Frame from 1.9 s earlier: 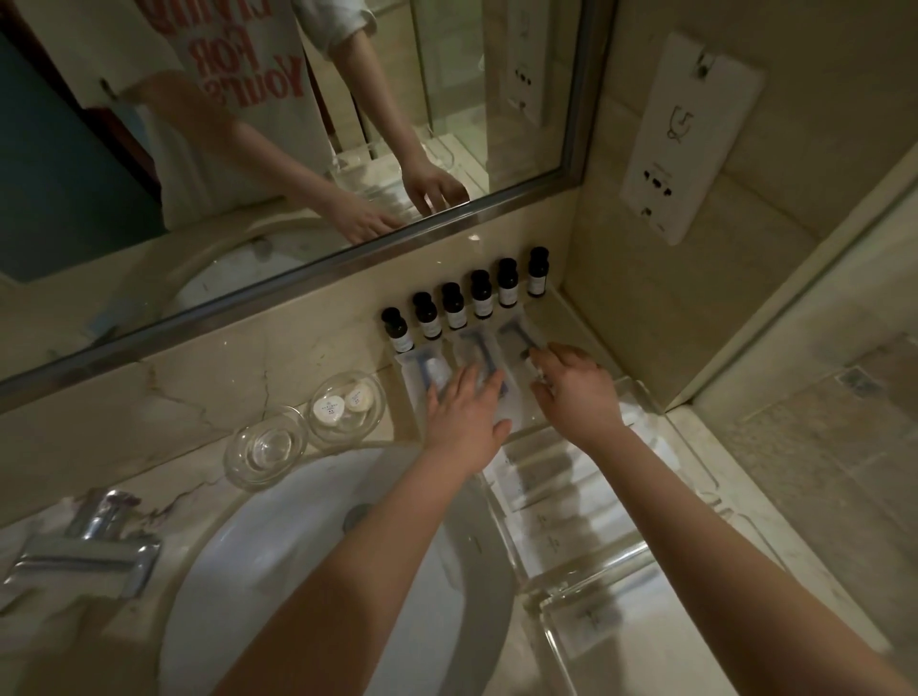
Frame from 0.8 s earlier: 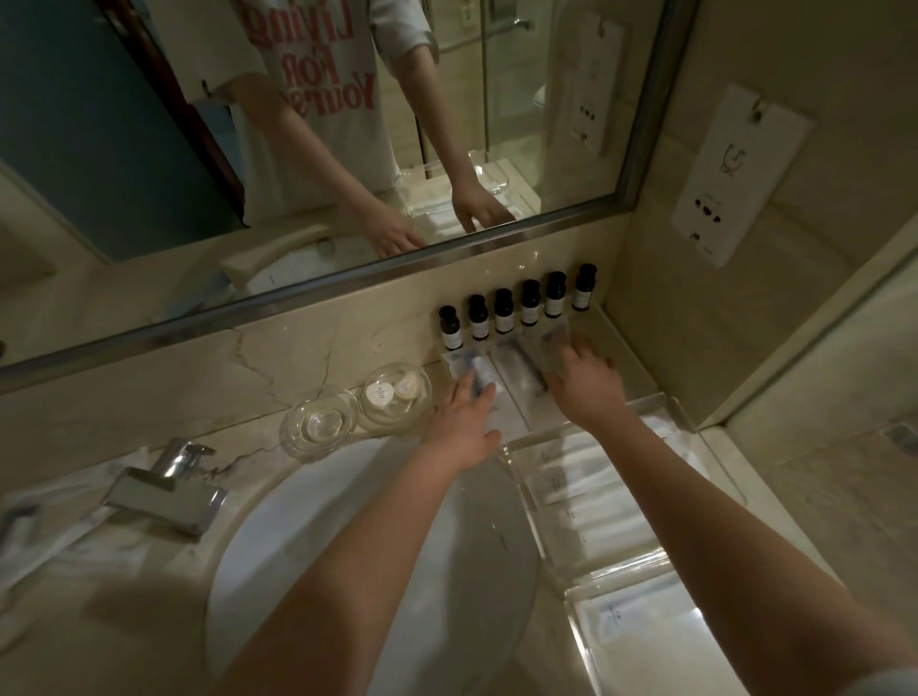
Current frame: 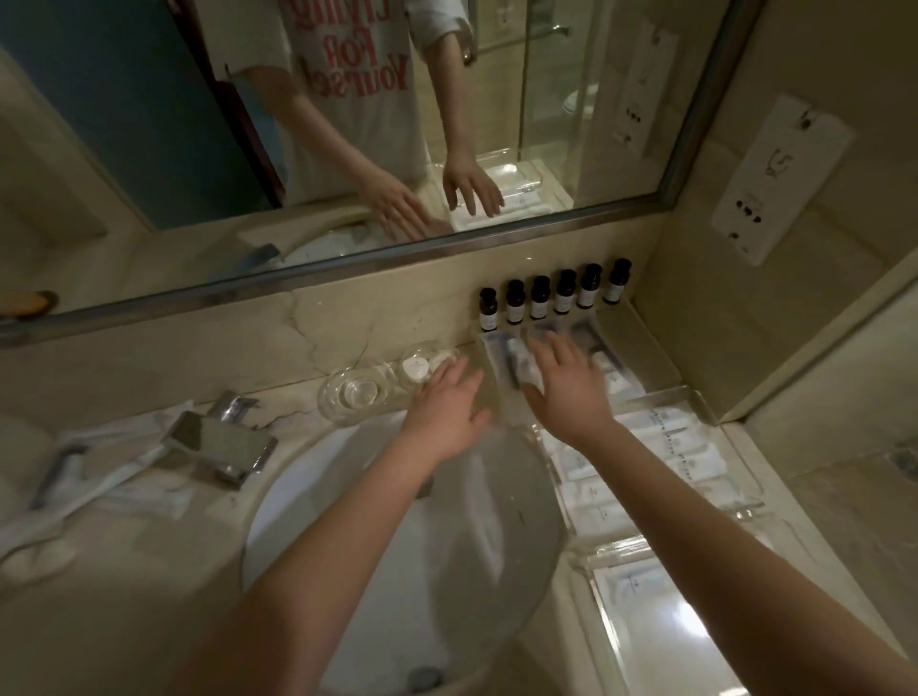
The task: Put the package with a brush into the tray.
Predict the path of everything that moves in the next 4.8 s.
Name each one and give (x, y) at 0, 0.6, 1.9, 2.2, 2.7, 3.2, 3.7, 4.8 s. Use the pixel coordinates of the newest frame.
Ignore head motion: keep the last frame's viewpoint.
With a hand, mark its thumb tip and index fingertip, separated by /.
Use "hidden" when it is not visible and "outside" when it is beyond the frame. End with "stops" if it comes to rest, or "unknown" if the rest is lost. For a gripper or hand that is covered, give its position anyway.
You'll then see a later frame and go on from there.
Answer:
frosted razor kit packet: (60, 474) (60, 474) (50, 450) (6, 457) (104, 500) (421, 485) (585, 493) (620, 538)
long white toothbrush packet: (86, 495) (86, 495) (96, 489) (85, 483) (194, 546) (473, 565) (690, 574) (694, 618)
left hand: (485, 405)/(479, 362) (123, 560)/(113, 528) (38, 470)/(38, 469) outside (101, 504)/(83, 531) (425, 499)/(398, 522) (600, 501)/(578, 516) (639, 543)/(629, 538)
right hand: (524, 380)/(532, 335) (195, 554)/(187, 516) (113, 475)/(125, 460) (88, 478)/(101, 464) (225, 545)/(231, 530) (512, 585)/(515, 575) (756, 553)/(774, 554) (764, 596)/(801, 586)

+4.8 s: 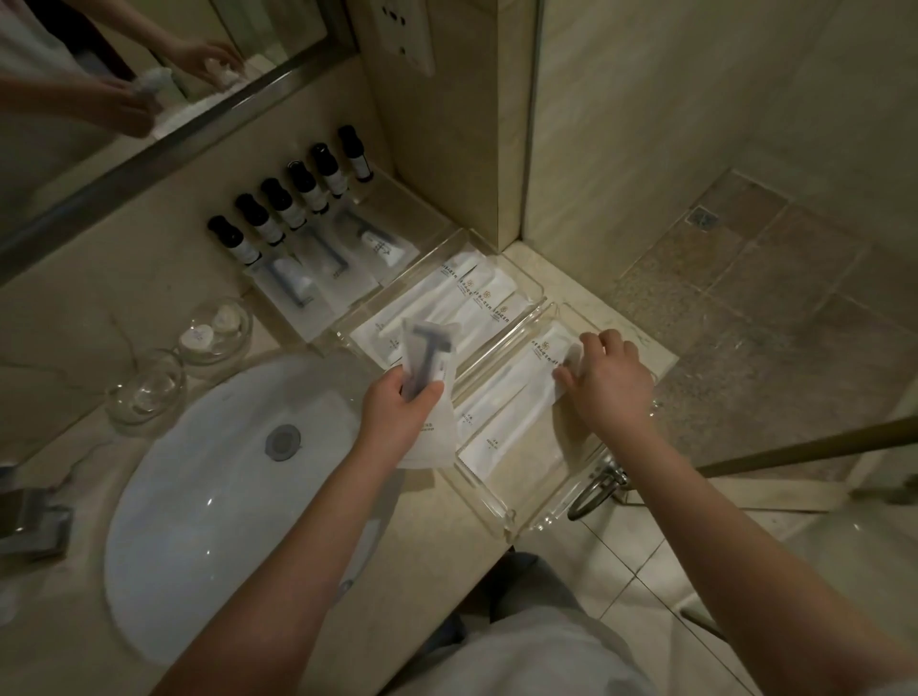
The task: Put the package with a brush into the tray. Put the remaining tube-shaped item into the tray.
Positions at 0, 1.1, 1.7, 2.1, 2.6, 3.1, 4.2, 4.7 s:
frosted razor kit packet: (429, 385) (427, 379) (375, 269) (393, 209) (402, 209) (389, 194) (389, 207) (389, 207)
left hand: (438, 379)/(432, 380) (446, 379)/(427, 388) (396, 277)/(399, 285) (400, 219)/(414, 229) (373, 266)/(352, 230) (357, 270)/(335, 235) (293, 277)/(267, 244) (41, 561)/(42, 542)
right hand: (562, 367)/(587, 345) (437, 334)/(441, 329) (418, 262)/(412, 270) (424, 244)/(426, 237) (427, 232)/(432, 239) (384, 232)/(381, 204) (347, 259)/(332, 225) (124, 504)/(100, 474)

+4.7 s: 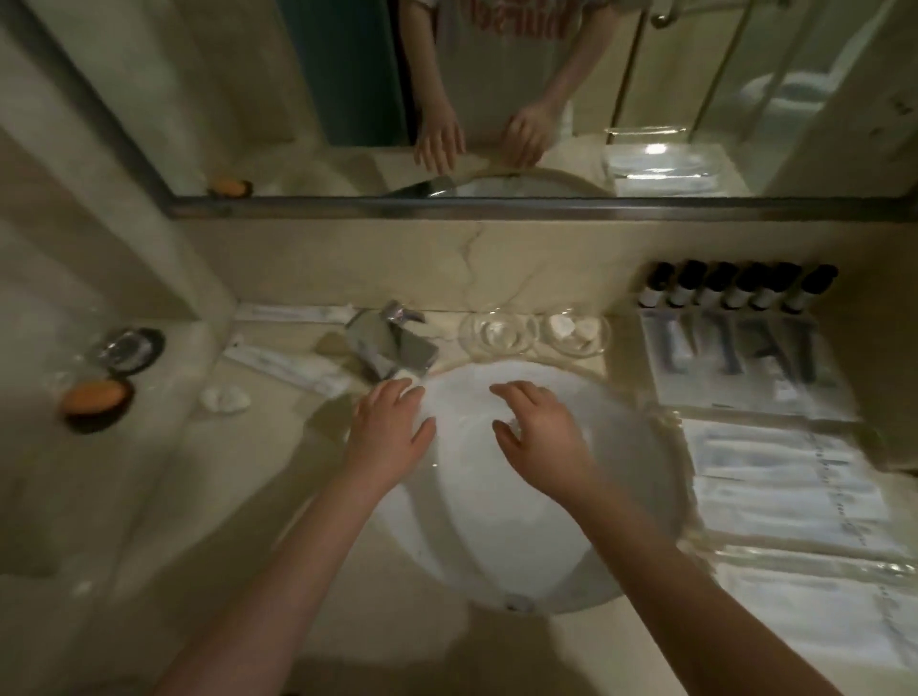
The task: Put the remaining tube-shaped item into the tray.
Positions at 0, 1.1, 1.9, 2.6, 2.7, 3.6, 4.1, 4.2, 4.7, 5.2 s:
long white amenity packet with logo: (284, 369) (302, 363) (245, 345) (256, 344) (275, 347) (671, 480) (739, 534) (738, 535) (763, 551) (887, 670)
long white slim amenity packet: (294, 313) (294, 313) (280, 327) (273, 315) (299, 326) (881, 582) outside outside (824, 669) (838, 676)
left hand: (437, 414)/(419, 393) (259, 372)/(263, 330) (219, 323)/(225, 329) (230, 334)/(238, 341) (250, 342)/(258, 348) (705, 512)/(706, 525) (805, 577)/(807, 594) (803, 578)/(803, 595) (832, 595)/(828, 612) outside
right hand: (497, 422)/(493, 388) (292, 356)/(286, 345) (301, 328)/(314, 314) (300, 336)/(301, 342) (322, 349)/(321, 354) outside outside outside (911, 692)/outside outside

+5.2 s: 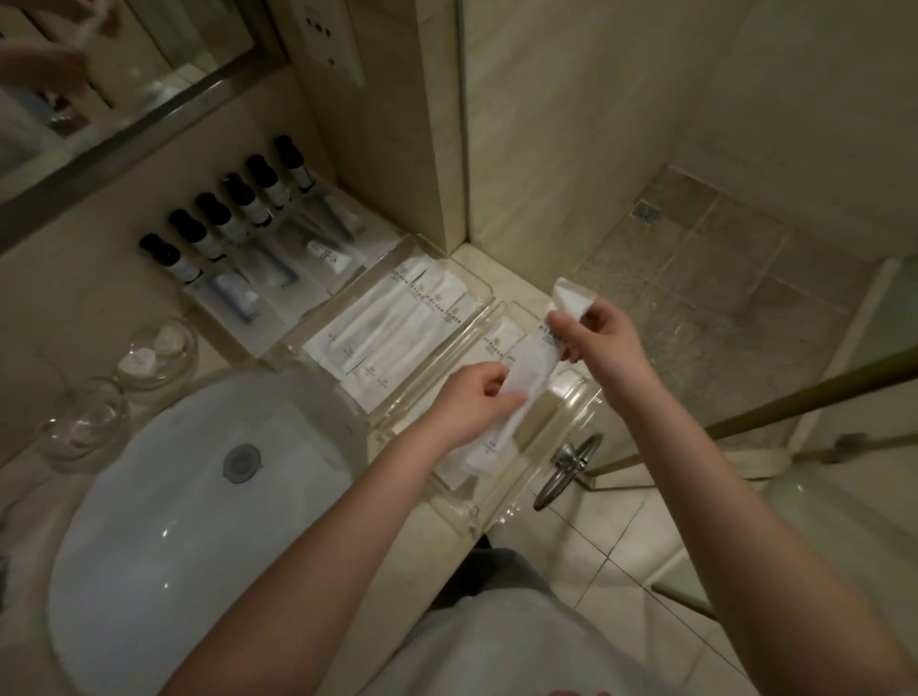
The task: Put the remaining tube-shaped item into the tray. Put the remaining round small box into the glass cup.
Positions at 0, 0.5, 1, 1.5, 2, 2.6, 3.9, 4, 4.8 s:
long white amenity packet with logo: (522, 382) (522, 431) (524, 434) (509, 453) (509, 453) (509, 453) hidden hidden hidden
left hand: (523, 393)/(523, 389) (511, 451)/(501, 418) (514, 450)/(501, 427) (493, 455)/(468, 397) (468, 445)/(448, 395) (419, 433)/(400, 384) outside outside outside
right hand: (548, 317)/(555, 311) (548, 386)/(572, 360) (543, 408)/(551, 375) (508, 419)/(500, 362) (517, 405)/(531, 349) (462, 410)/(466, 352) outside outside outside

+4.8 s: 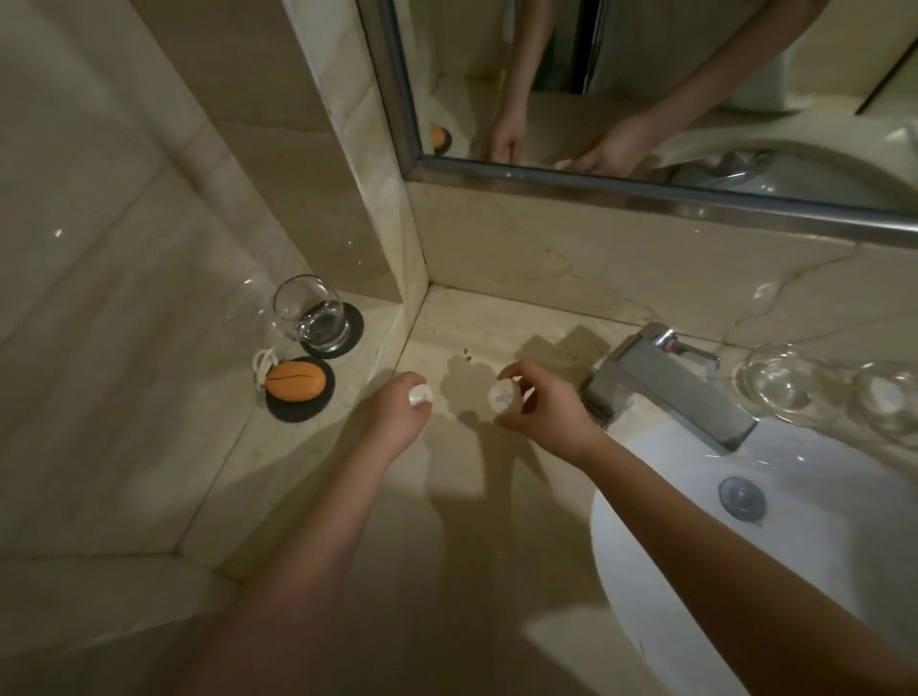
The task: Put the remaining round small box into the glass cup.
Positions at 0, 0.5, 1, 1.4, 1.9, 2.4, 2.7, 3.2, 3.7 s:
small round white box: (419, 395) (591, 461) (877, 500) (815, 381) (775, 379) stops
small round white box: (503, 396) (689, 479) outside (887, 409) (821, 386) stops
left hand: (425, 400)/(425, 381) (617, 492)/(610, 453) (866, 474)/(879, 500) (816, 362)/(811, 376) (778, 355)/(754, 355) (779, 399)/(777, 360) (781, 389)/(770, 353) stops
right hand: (497, 420)/(500, 384) (670, 510)/(681, 461) outside (874, 428)/(875, 380) (834, 391)/(816, 357) (808, 394)/(824, 362) (810, 396)/(812, 362) stops

